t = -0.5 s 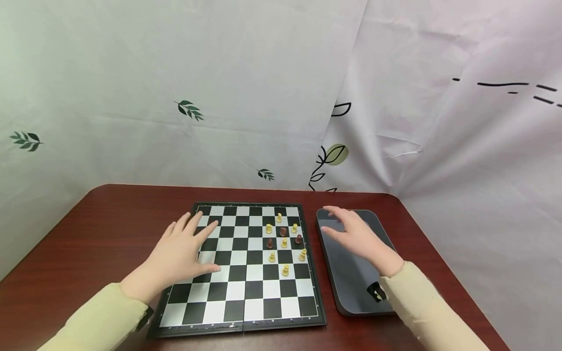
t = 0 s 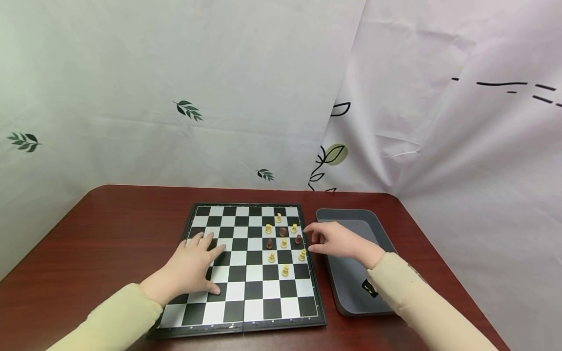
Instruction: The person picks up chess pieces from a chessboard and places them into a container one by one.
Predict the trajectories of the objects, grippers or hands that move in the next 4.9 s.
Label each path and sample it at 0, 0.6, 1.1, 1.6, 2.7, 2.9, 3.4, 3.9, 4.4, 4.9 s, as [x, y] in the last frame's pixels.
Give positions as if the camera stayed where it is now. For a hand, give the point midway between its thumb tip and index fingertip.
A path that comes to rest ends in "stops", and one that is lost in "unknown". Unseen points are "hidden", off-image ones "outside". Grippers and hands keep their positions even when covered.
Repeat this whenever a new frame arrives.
yellow chess pawn: [302, 255] [302, 255] [303, 254] [303, 254] [311, 236] [317, 229] [334, 217] [332, 219] [327, 221] [328, 224]
right hand: [303, 243] [297, 257] [297, 262] [297, 262] [308, 241] [314, 234] [329, 221] [327, 221] [324, 225] [323, 229]

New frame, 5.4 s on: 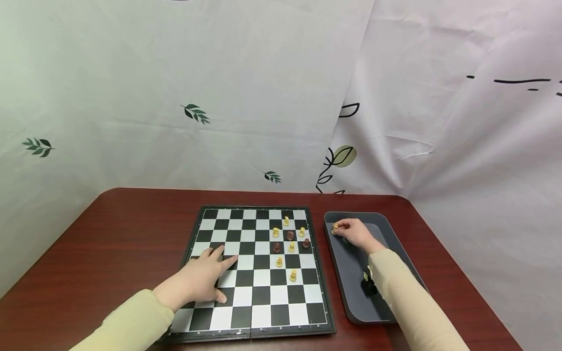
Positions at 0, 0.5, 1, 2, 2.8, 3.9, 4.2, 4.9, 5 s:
right hand: [331, 233] [332, 231] [337, 227] [310, 230] [294, 253] [289, 279] stops

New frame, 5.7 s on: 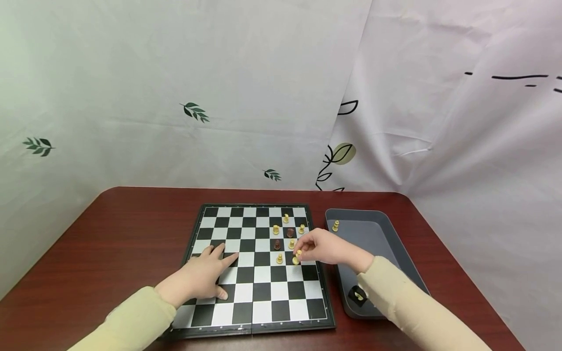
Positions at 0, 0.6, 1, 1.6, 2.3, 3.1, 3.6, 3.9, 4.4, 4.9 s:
yellow chess pawn: [297, 257] [318, 244] [333, 233] [346, 229] stops
right hand: [293, 261] [317, 246] [331, 237] [345, 231] [346, 230] [343, 231] [342, 230] [342, 228] [347, 223] [340, 213]

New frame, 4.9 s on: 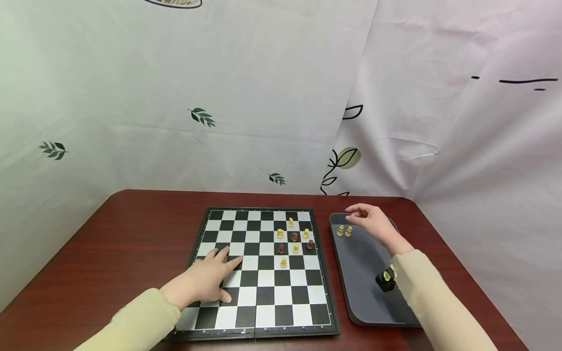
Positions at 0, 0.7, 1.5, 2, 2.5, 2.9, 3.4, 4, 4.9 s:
yellow chess pawn: [284, 263] [284, 263] [284, 263] [284, 263] [283, 263] [283, 262] [284, 261] [288, 253] [306, 249]
right hand: [345, 217] [306, 226] [277, 259] [277, 265] [278, 267] [278, 268] [278, 265] [282, 258] [301, 254]

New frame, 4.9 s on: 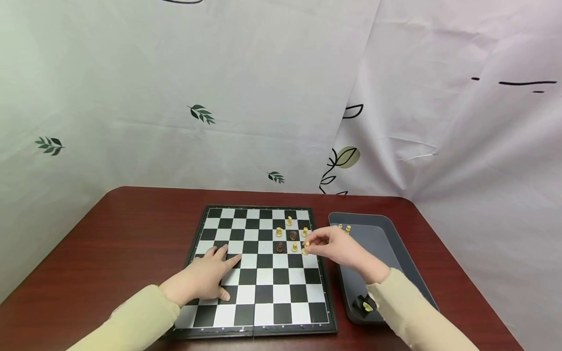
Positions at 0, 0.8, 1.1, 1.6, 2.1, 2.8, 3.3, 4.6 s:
yellow chess pawn: [306, 248] [350, 225] [355, 225] [358, 225] [356, 229] stops
right hand: [301, 252] [347, 228] [352, 227] [353, 229] [355, 232] stops

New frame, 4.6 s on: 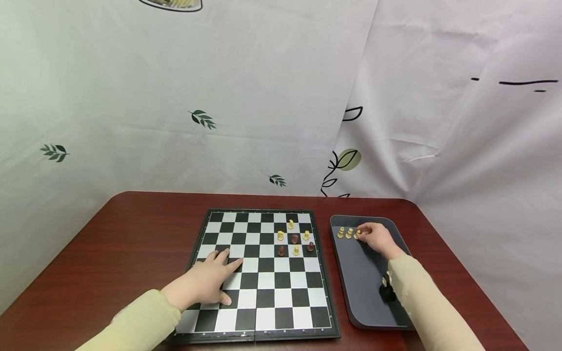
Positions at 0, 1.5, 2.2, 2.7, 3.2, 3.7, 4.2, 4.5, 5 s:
right hand: [357, 237] [337, 229] [310, 233] [287, 242] [277, 249] stops

